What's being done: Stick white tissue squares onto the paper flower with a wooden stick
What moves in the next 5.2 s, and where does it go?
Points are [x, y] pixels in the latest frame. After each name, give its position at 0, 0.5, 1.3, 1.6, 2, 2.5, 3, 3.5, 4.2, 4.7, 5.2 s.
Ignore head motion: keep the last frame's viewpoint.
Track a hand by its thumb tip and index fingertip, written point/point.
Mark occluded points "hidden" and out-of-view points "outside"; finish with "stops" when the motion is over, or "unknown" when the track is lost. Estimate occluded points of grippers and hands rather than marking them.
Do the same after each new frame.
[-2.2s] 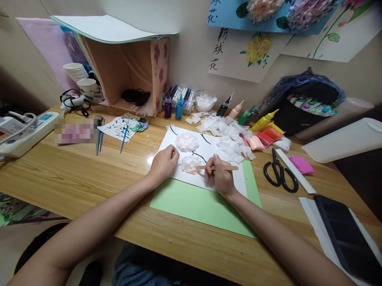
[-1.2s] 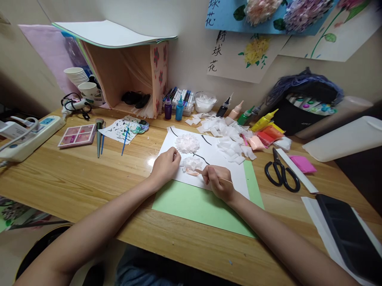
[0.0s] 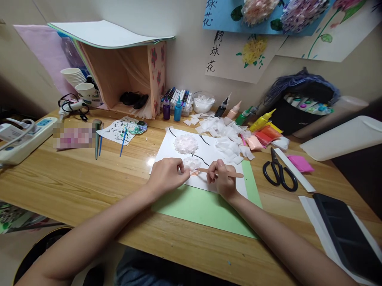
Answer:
wooden stick: [220, 172] [219, 179] [215, 181] [213, 178] [212, 175] [212, 174] [206, 152] [248, 149] [234, 152] [234, 162] [218, 173]
white tissue square: hidden hidden hidden hidden hidden hidden hidden hidden [221, 143] [215, 166] [200, 175]
left hand: [187, 168]/[181, 173] [188, 173]/[186, 173] [189, 170]/[187, 172] [189, 168]/[188, 171] [189, 165]/[186, 168] [175, 154]/[177, 142] [173, 153]/[174, 139] [167, 160]/[171, 139] [166, 156]/[169, 139] [195, 169]/[196, 163] [200, 178]/[198, 180]
right hand: [217, 159]/[212, 180] [214, 167]/[210, 185] [211, 170]/[208, 187] [207, 170]/[205, 185] [207, 166]/[205, 183] [208, 163]/[205, 182] [198, 141]/[200, 160] [240, 143]/[240, 145] [228, 146]/[228, 148] [221, 164]/[227, 161] [210, 176]/[211, 174]

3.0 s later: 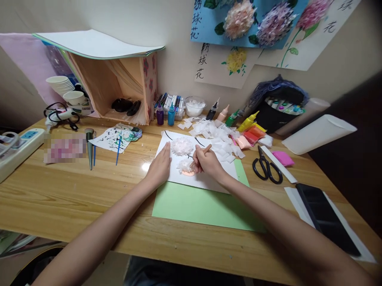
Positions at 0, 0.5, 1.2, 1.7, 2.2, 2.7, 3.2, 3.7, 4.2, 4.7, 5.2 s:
wooden stick: [201, 155] [238, 149] [226, 152] [228, 162] [214, 173] [219, 169] [222, 179] [219, 178] [219, 176] [207, 156] [222, 177]
white tissue square: hidden hidden [215, 145] [211, 167] [198, 177] [199, 172] [197, 172] [194, 172] [194, 172] hidden hidden
left hand: [170, 157]/[170, 144] [164, 165]/[167, 144] [164, 161]/[165, 144] [193, 171]/[194, 165] [198, 180]/[195, 182] [197, 176]/[194, 179] [195, 176]/[192, 180] [173, 160]/[174, 159] stops
right hand: [194, 144]/[197, 163] [231, 144]/[231, 146] [220, 147]/[221, 149] [216, 165]/[221, 162] [207, 177]/[208, 175] [214, 171]/[210, 171] [221, 173]/[214, 185] [219, 173]/[211, 184] [218, 172]/[212, 183] [200, 145]/[202, 162] [219, 167]/[213, 183]

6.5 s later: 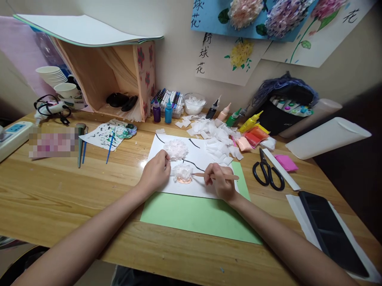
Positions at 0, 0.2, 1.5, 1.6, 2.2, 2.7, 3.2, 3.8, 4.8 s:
wooden stick: [216, 176] [216, 177] [211, 173] [209, 168] [237, 149] [227, 156] [238, 154] [207, 172] [216, 175]
white tissue square: hidden hidden hidden hidden hidden [216, 153] [214, 164] [190, 180] [186, 175]
left hand: [168, 162]/[169, 162] [168, 162]/[169, 161] [168, 162]/[169, 161] [168, 162]/[169, 161] [167, 162]/[168, 161] [167, 161]/[167, 160] [169, 161]/[168, 159] [190, 186]/[188, 188] [170, 162]/[164, 170]
right hand: [212, 163]/[206, 183] [213, 165]/[207, 184] [207, 161]/[202, 181] [207, 155]/[202, 175] [225, 142]/[224, 150] [217, 156]/[221, 154] [219, 160]/[225, 159] [195, 178]/[200, 177] [211, 167]/[208, 184]

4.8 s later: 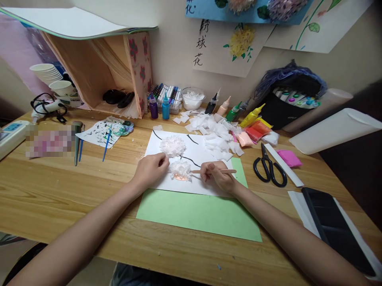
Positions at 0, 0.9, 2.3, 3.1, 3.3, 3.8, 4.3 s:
wooden stick: [214, 172] [214, 174] [203, 155] [213, 171] [211, 170] [187, 154] [244, 147]
right hand: [208, 163]/[206, 181] [209, 163]/[208, 185] [195, 143]/[199, 164] [207, 157]/[207, 180] [203, 158]/[205, 181] [173, 148]/[187, 167] [232, 138]/[229, 143]

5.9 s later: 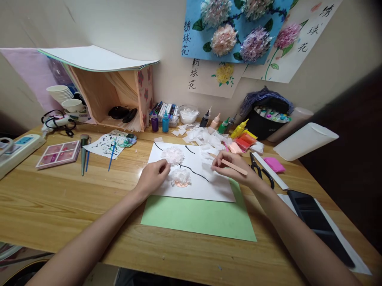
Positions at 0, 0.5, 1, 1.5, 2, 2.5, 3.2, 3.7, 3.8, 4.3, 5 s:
wooden stick: [229, 164] [208, 181] [195, 189] [198, 198] [194, 197] [189, 174] [191, 181] [191, 170] [191, 176] [190, 177] [196, 179]
white tissue square: [208, 165] [170, 186] [171, 190] [172, 186] [174, 185] [175, 180] [176, 181] hidden hidden hidden hidden
left hand: [170, 165]/[166, 174] [168, 187]/[166, 189] [168, 188]/[170, 190] [174, 182]/[172, 183] [174, 181]/[172, 183] [175, 180]/[172, 183] stops
right hand: [214, 168]/[220, 167] [194, 173]/[192, 183] [186, 184]/[185, 196] [192, 194]/[190, 205] [185, 190]/[187, 201] [179, 163]/[186, 184] [181, 172]/[189, 191] [182, 161]/[187, 181] [180, 165]/[187, 187] [179, 167]/[187, 189] [185, 169]/[190, 191]

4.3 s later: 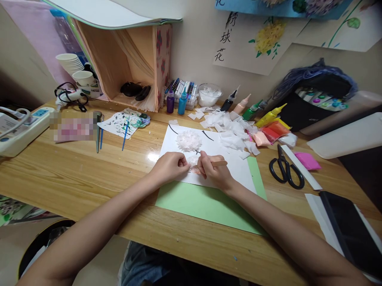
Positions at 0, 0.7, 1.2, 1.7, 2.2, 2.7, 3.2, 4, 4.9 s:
wooden stick: [210, 164] [219, 168] [208, 174] [203, 168] [212, 166] [209, 162] [212, 169] [209, 157] [235, 152]
left hand: [189, 166]/[185, 170] [190, 164]/[185, 169] [189, 163]/[184, 169] [191, 163]/[183, 171] [190, 164]/[183, 171] [191, 164]/[184, 171] [190, 162]/[183, 171] [190, 162]/[184, 171] [183, 145]/[180, 160]
right hand: [199, 153]/[206, 177] [207, 155]/[209, 180] [196, 165]/[201, 183] [196, 159]/[203, 180] [200, 154]/[204, 178] [201, 150]/[203, 172] [199, 157]/[205, 180] [199, 146]/[203, 168] [230, 152]/[229, 153]

